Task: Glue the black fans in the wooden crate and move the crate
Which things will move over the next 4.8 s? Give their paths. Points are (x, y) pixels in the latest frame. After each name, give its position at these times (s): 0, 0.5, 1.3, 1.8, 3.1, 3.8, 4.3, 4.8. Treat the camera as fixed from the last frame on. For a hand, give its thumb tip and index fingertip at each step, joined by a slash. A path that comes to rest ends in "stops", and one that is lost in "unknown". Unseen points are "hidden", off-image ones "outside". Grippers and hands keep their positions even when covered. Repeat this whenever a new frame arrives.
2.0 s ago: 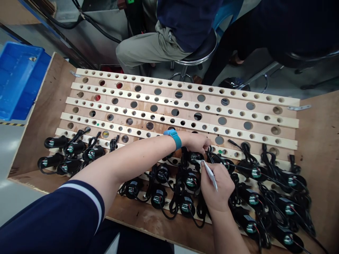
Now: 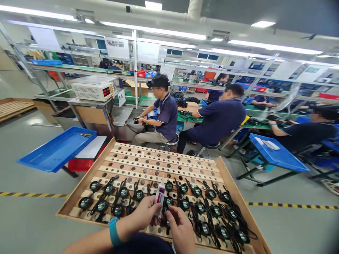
white glue tube: (159, 198) (152, 201) (178, 197) (199, 197) (178, 185) (175, 184) (174, 185) (171, 184)
left hand: (166, 204)/(164, 208) (150, 208)/(144, 221) (182, 198)/(178, 207) (177, 190)/(176, 186) (172, 181)/(169, 181) stops
right hand: (168, 213)/(166, 209) (146, 205)/(147, 205) (180, 199)/(177, 199) (191, 193)/(191, 191) (173, 183)/(174, 182) (172, 182)/(172, 181) (170, 183)/(170, 182) (168, 182)/(169, 181)

